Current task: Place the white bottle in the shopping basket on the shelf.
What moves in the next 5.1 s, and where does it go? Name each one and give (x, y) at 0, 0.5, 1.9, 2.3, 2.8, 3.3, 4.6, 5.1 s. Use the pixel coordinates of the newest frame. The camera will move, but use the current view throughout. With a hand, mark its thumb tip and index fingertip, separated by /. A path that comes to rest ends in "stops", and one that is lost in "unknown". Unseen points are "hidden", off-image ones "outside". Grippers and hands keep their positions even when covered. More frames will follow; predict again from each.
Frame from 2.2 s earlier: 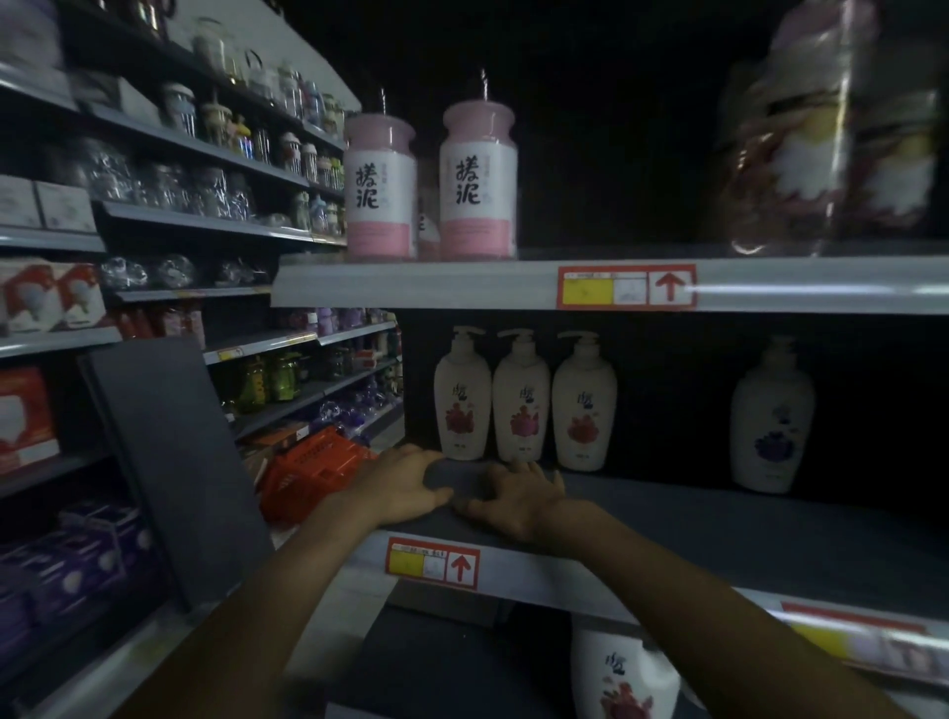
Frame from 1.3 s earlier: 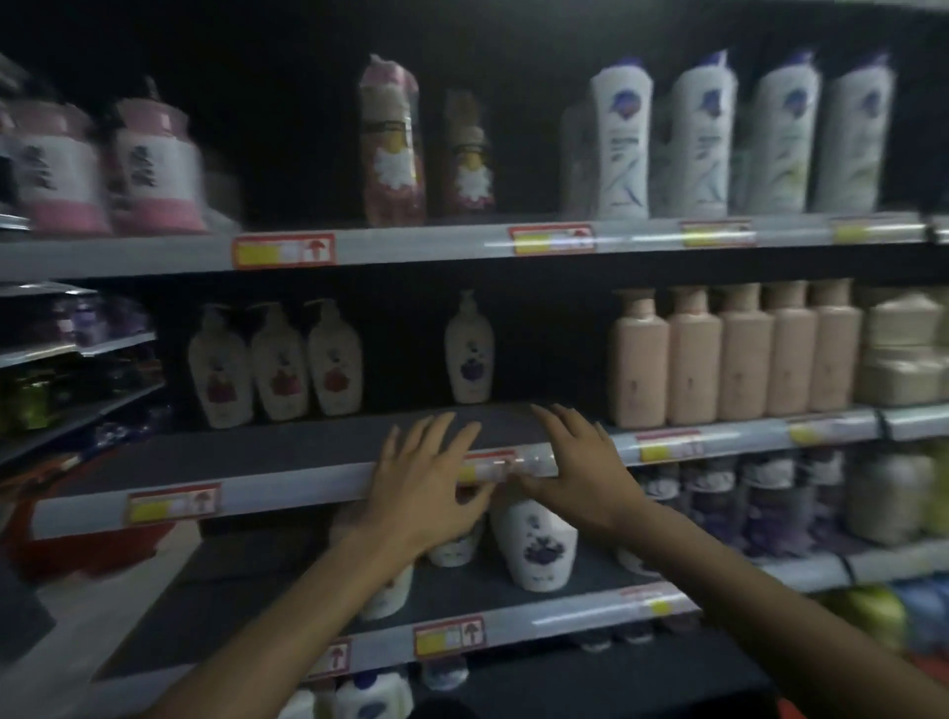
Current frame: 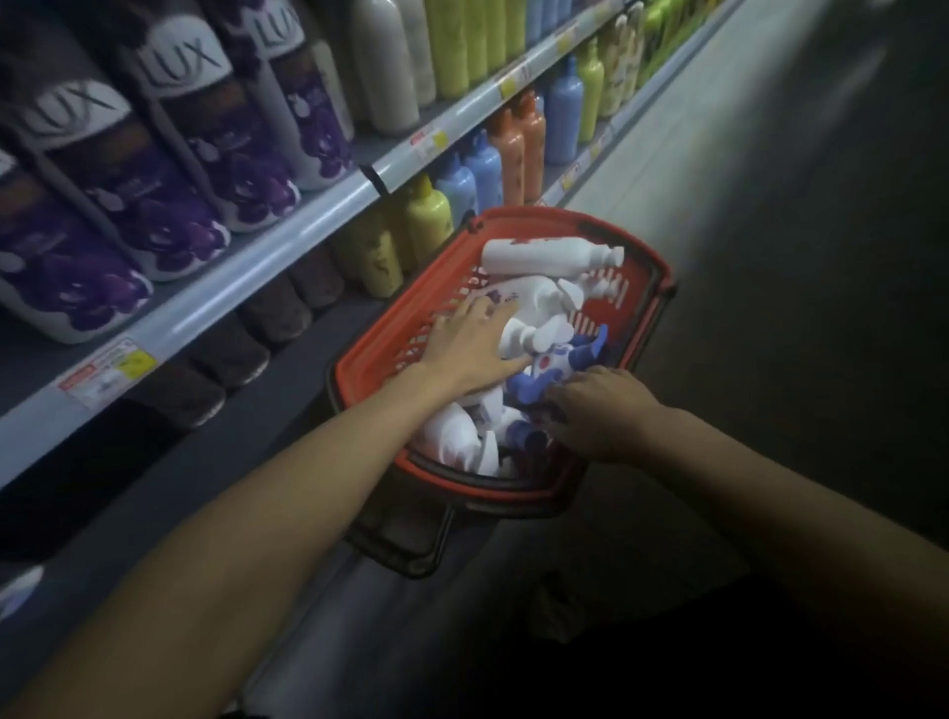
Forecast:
white pump bottle with red flower label: (507, 336) (490, 303) (437, 336) (379, 302) (159, 295) outside hidden hidden
left hand: (530, 360)/(512, 303) (513, 332)/(504, 304) (413, 310)/(425, 323) (369, 333)/(352, 281) (81, 364)/(46, 293) unknown
right hand: (536, 416)/(549, 403) (546, 414)/(564, 419) (438, 376)/(410, 352) (369, 369)/(383, 327) (109, 412)/(155, 307) unknown

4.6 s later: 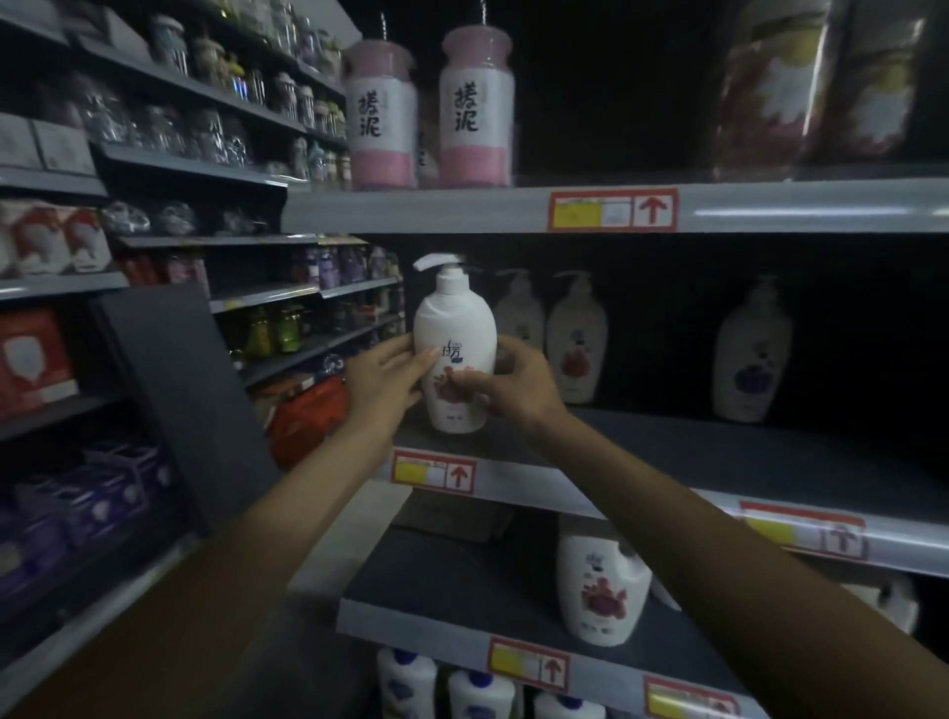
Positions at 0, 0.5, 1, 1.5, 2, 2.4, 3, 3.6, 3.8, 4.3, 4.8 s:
left hand: (437, 357)/(428, 337) (418, 362)/(414, 351) (410, 338)/(430, 370) (413, 334)/(435, 357) (410, 336)/(433, 355) (435, 401)/(436, 374) (446, 415)/(438, 382) (499, 462)/(480, 398) (605, 518)/(573, 420) outside outside
right hand: (451, 374)/(475, 347) (452, 399)/(469, 364) (450, 417)/(454, 394) (448, 408)/(463, 379) (448, 397)/(461, 375) (446, 416)/(453, 383) (442, 412)/(455, 398) (527, 451)/(551, 392) (631, 507)/(657, 408) outside outside

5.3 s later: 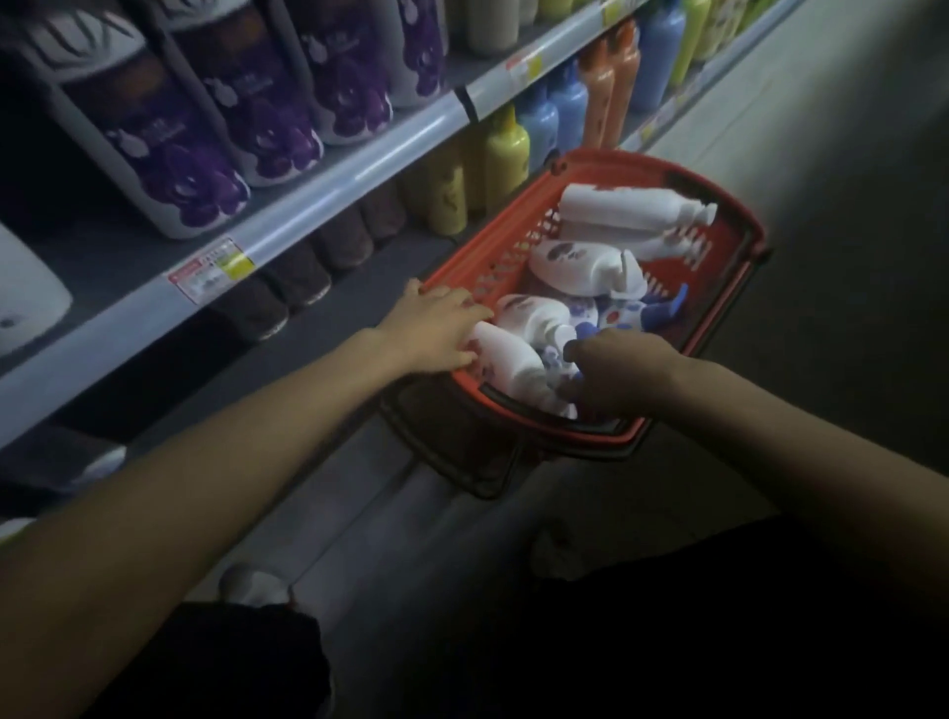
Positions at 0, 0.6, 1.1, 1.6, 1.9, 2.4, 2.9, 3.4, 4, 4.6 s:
white pump bottle with red flower label: (510, 365) (518, 369) (488, 266) (372, 318) (281, 321) outside hidden hidden hidden hidden
left hand: (474, 357)/(490, 314) (500, 387)/(538, 351) (500, 266)/(481, 231) (341, 261)/(360, 281) (202, 241)/(248, 276) outside unknown
right hand: (558, 381)/(570, 358) (566, 389)/(592, 383) (518, 340)/(525, 311) (373, 345)/(382, 323) (290, 347)/(293, 335) outside unknown

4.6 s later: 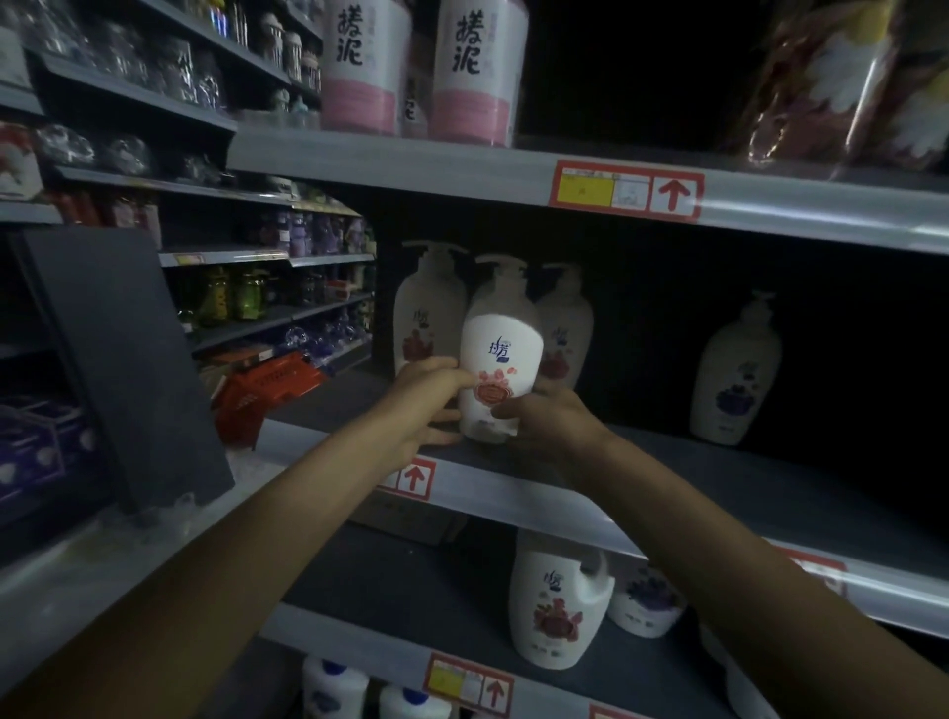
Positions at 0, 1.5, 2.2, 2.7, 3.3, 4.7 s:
white pump bottle with red flower label: (500, 362) (494, 337) stops
left hand: (478, 382)/(477, 368) (473, 380)/(476, 372) (469, 421)/(479, 386) (440, 392)/(432, 360) (428, 386)/(417, 352) (487, 444)/(485, 388)
right hand: (493, 418)/(497, 399) (493, 424)/(489, 392) (477, 422)/(487, 395) (464, 412)/(463, 379) (409, 411)/(432, 364) (518, 443)/(536, 386)

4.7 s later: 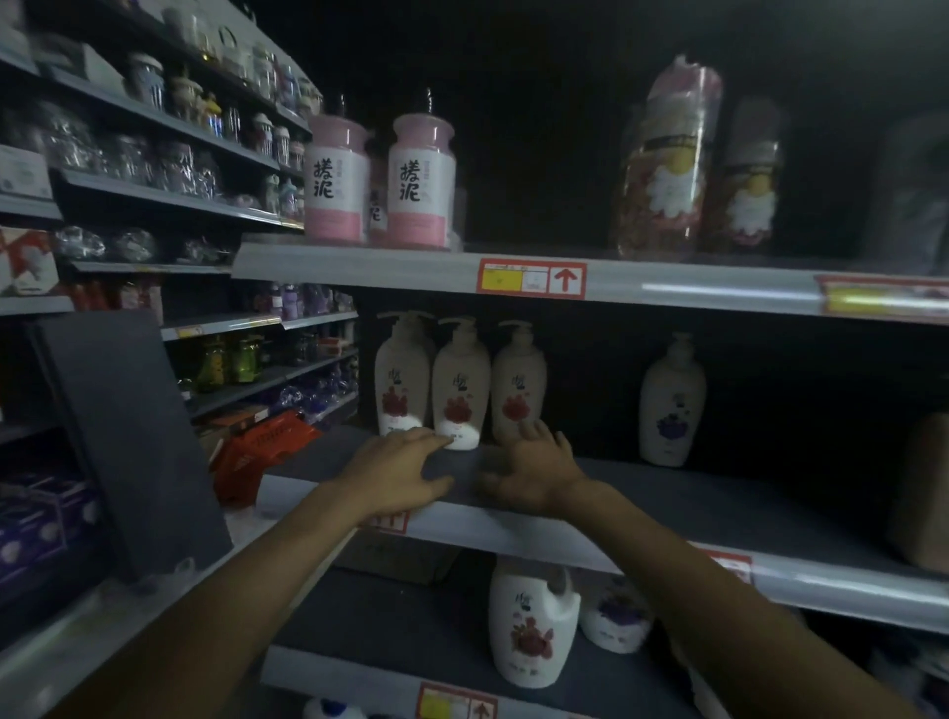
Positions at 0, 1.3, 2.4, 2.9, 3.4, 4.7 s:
left hand: (452, 479)/(450, 432) outside outside outside outside outside
right hand: (478, 477)/(494, 427) outside outside outside outside outside

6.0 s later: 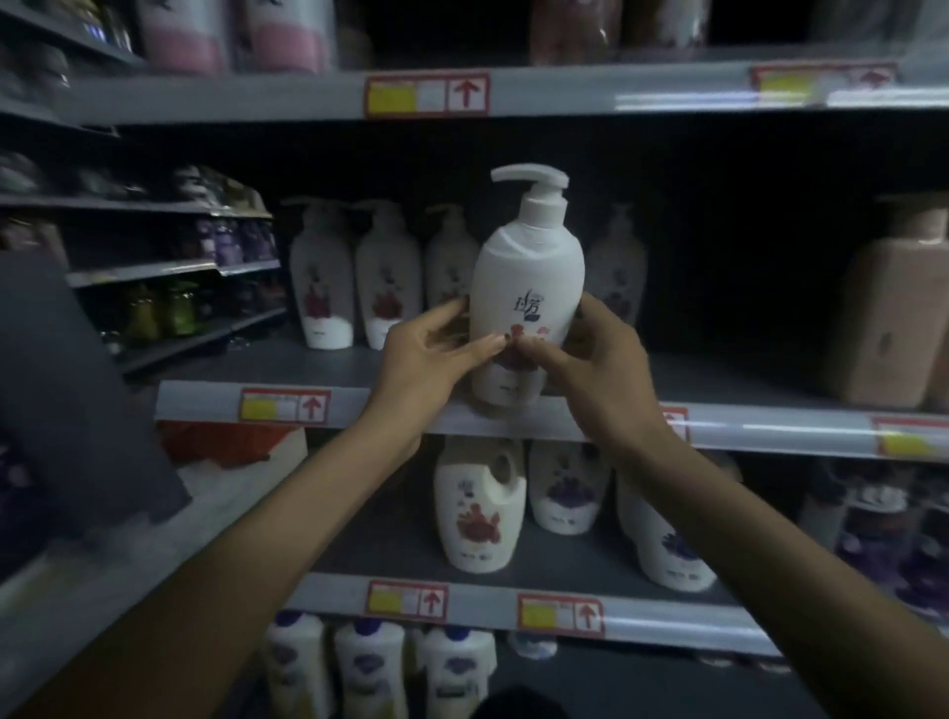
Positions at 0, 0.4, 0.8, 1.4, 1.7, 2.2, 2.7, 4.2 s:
white pump bottle with red flower label: (525, 299) (456, 294) (450, 296) (448, 284) (447, 284) (448, 281) (448, 280) (481, 271)
left hand: (503, 345)/(488, 301) (448, 318)/(435, 291) (420, 300)/(419, 290) (412, 265)/(423, 286) (413, 267)/(426, 291) (422, 271)/(427, 289) (451, 355)/(454, 332) (645, 416)/(628, 344)
right hand: (521, 338)/(540, 304) (452, 318)/(478, 303) (475, 327)/(475, 331) (458, 336)/(468, 328) (461, 346)/(464, 329) (460, 356)/(458, 326) (444, 359)/(448, 344) (684, 413)/(704, 309)

